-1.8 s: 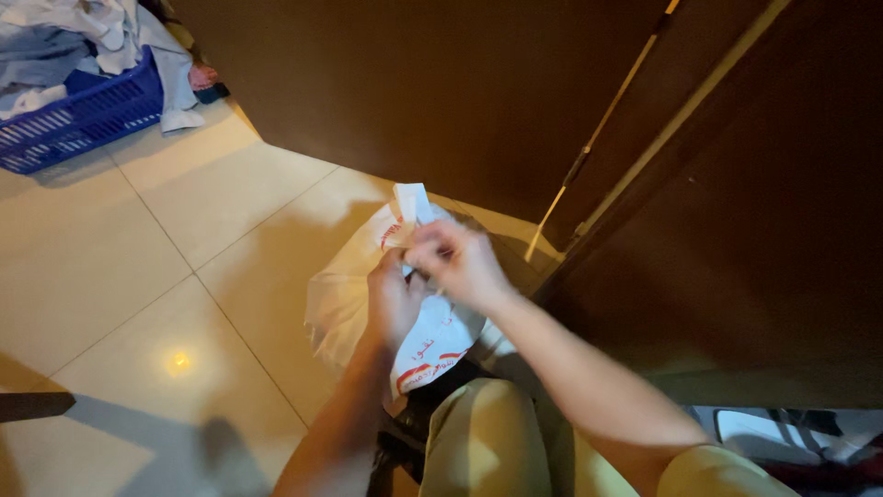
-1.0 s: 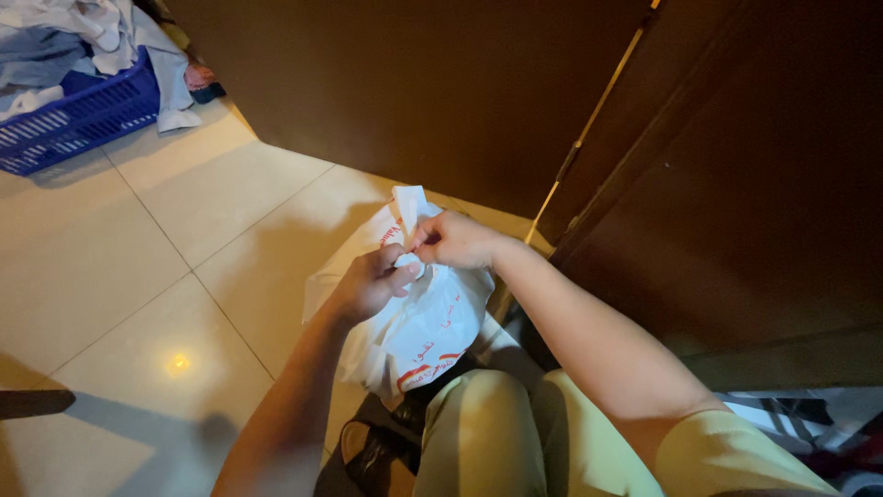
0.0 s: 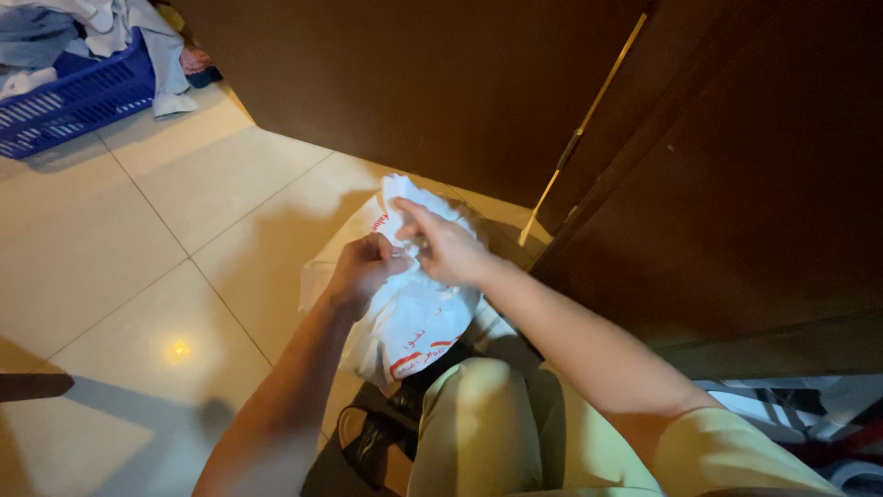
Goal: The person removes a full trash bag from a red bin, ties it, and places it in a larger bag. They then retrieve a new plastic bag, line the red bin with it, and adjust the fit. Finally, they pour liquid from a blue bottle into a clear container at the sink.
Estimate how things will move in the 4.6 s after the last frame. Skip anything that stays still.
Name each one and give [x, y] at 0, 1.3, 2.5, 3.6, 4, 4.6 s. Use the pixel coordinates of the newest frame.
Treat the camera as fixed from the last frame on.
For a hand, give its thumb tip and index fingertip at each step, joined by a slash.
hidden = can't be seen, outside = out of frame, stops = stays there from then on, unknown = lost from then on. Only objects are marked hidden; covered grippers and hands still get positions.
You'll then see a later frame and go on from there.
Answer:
full white trash bag with red print: [395, 287] [395, 286] [406, 243] [420, 218] [420, 218] hidden
left hand: [408, 264]/[389, 262] [397, 268]/[386, 259] [382, 259]/[347, 258] [822, 360]/[691, 102] unknown
right hand: [428, 259]/[398, 207] [415, 247]/[408, 241] [431, 218]/[449, 185] unknown

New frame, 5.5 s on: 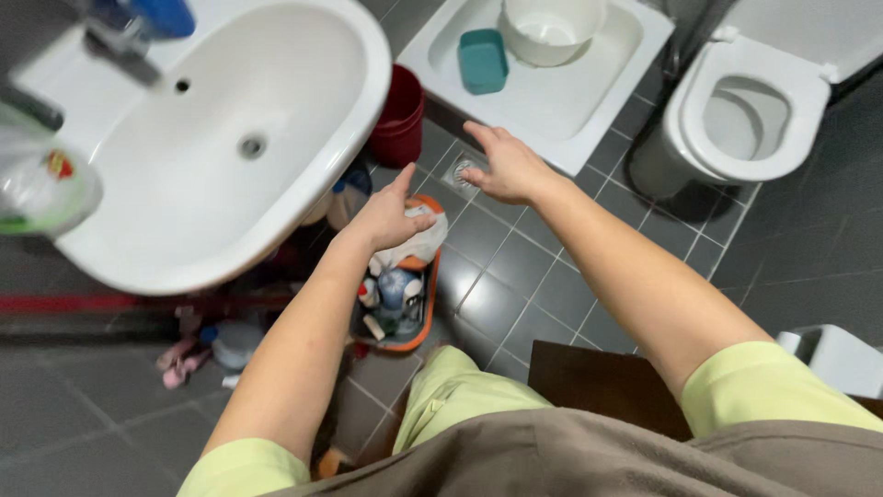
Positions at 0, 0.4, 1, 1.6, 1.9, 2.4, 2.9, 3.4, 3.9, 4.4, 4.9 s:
left hand: [432, 223]/[406, 162] [478, 134]/[464, 76] [549, 97]/[544, 32] [623, 160]/[653, 70] [682, 296]/[761, 211] unknown
right hand: [465, 176]/[468, 123] [540, 107]/[552, 58] [602, 65]/[631, 11] [671, 134]/[756, 73] [746, 294]/outside unknown

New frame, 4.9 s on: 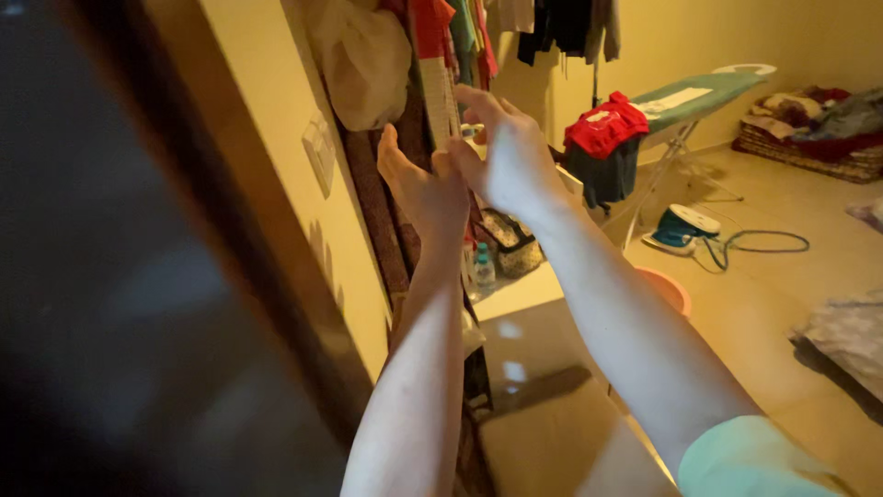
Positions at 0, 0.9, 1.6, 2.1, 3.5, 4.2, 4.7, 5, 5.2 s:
empty white plastic bag: hidden hidden hidden hidden hidden hidden hidden [361, 67] [354, 24]
bundle of white plastic bags: [362, 62] [362, 62] [360, 47] [343, 32] [374, 97] [377, 110] [397, 91] [366, 115] [378, 97]
left hand: [437, 151]/[384, 125] [414, 106]/[401, 71] [355, 47]/[341, 30] [347, 27]/outside [376, 136]/[372, 141] [378, 133]/[367, 126] [395, 117]/[384, 106] [370, 128]/[360, 116] [373, 126]/[365, 117]
right hand: [452, 140]/[459, 84] [434, 88]/[431, 41] [388, 110]/[394, 76] [349, 45]/[349, 34] [364, 81]/[361, 70] [360, 89]/[353, 73] [386, 53]/[381, 40] [364, 47]/[361, 40] [339, 47]/[337, 38]

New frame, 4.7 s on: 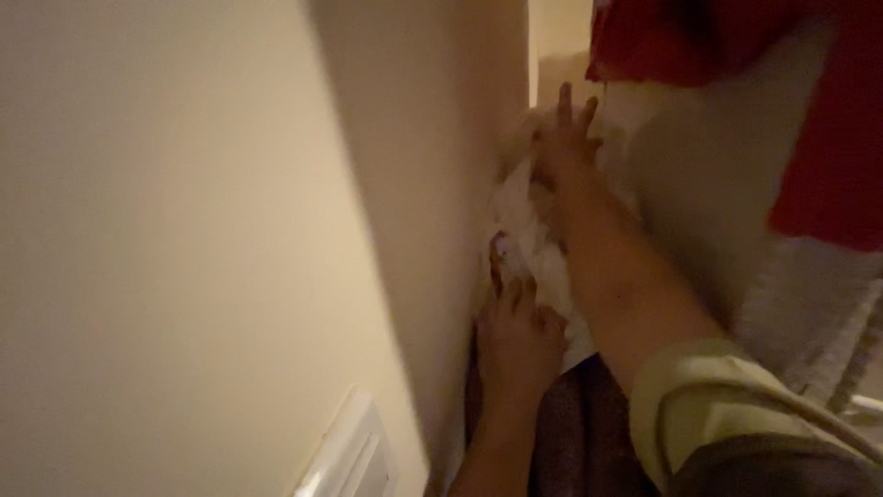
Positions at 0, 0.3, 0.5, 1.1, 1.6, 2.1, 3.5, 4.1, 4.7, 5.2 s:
empty white plastic bag: hidden [489, 182] [486, 127] [509, 159] [536, 112] [475, 273] [859, 322] outside outside hidden
bundle of white plastic bags: [549, 242] [486, 271] [514, 261] [531, 289] [555, 270] [466, 135] [511, 199] outside stops
left hand: [544, 312]/[523, 281] [490, 319]/[473, 293] [495, 314]/[482, 291] [505, 297]/[490, 271] [560, 237]/[511, 182] [401, 244]/[384, 225] [490, 260]/[487, 213] outside/[663, 397] outside unknown
right hand: [533, 165]/[527, 144] [498, 154]/[494, 142] [455, 162]/[454, 149] [554, 150]/[553, 122] [564, 114]/[550, 73] [483, 185]/[472, 167] outside [863, 490]/outside outside unknown

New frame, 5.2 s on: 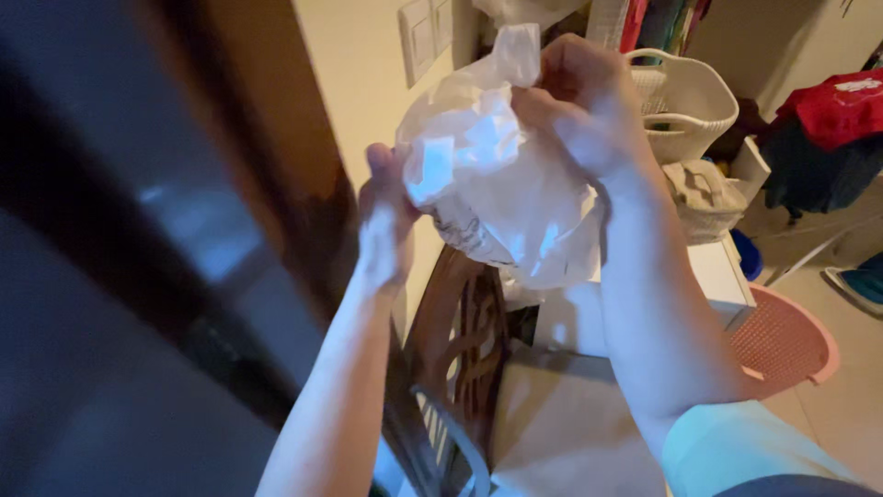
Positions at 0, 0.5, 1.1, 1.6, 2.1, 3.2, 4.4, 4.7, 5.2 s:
empty white plastic bag: [504, 173] [316, 369] outside outside outside outside outside outside outside
left hand: [378, 153]/[430, 146] [239, 403]/[25, 328] outside outside outside outside outside outside outside
right hand: [519, 100]/[527, 89] [328, 224]/[345, 221] outside outside outside outside outside outside outside

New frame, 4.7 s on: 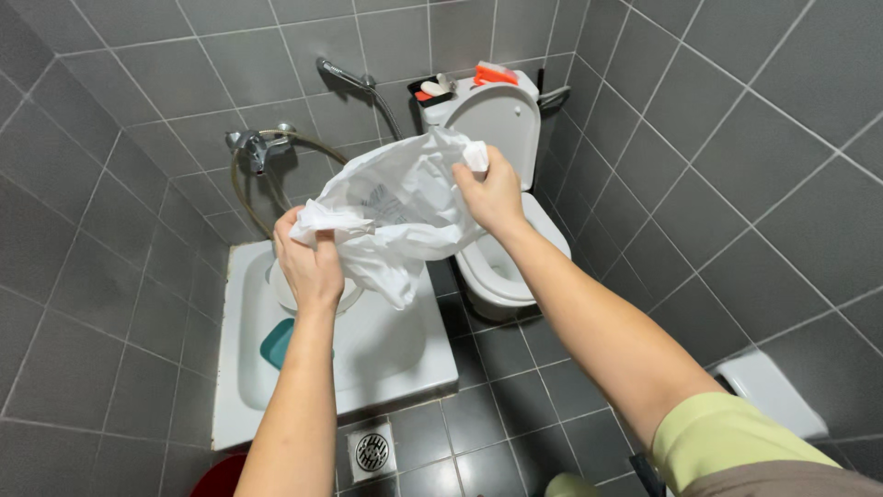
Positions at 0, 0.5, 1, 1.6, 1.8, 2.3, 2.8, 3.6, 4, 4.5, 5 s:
empty white plastic bag: [395, 214] [419, 225] [474, 287] [513, 431] outside outside outside outside outside outside outside
left hand: [327, 218]/[301, 210] [343, 222]/[318, 226] [392, 332]/[368, 347] outside outside outside outside unknown
right hand: [457, 167]/[468, 157] [464, 163]/[478, 116] [504, 235]/[484, 202] outside outside outside outside unknown

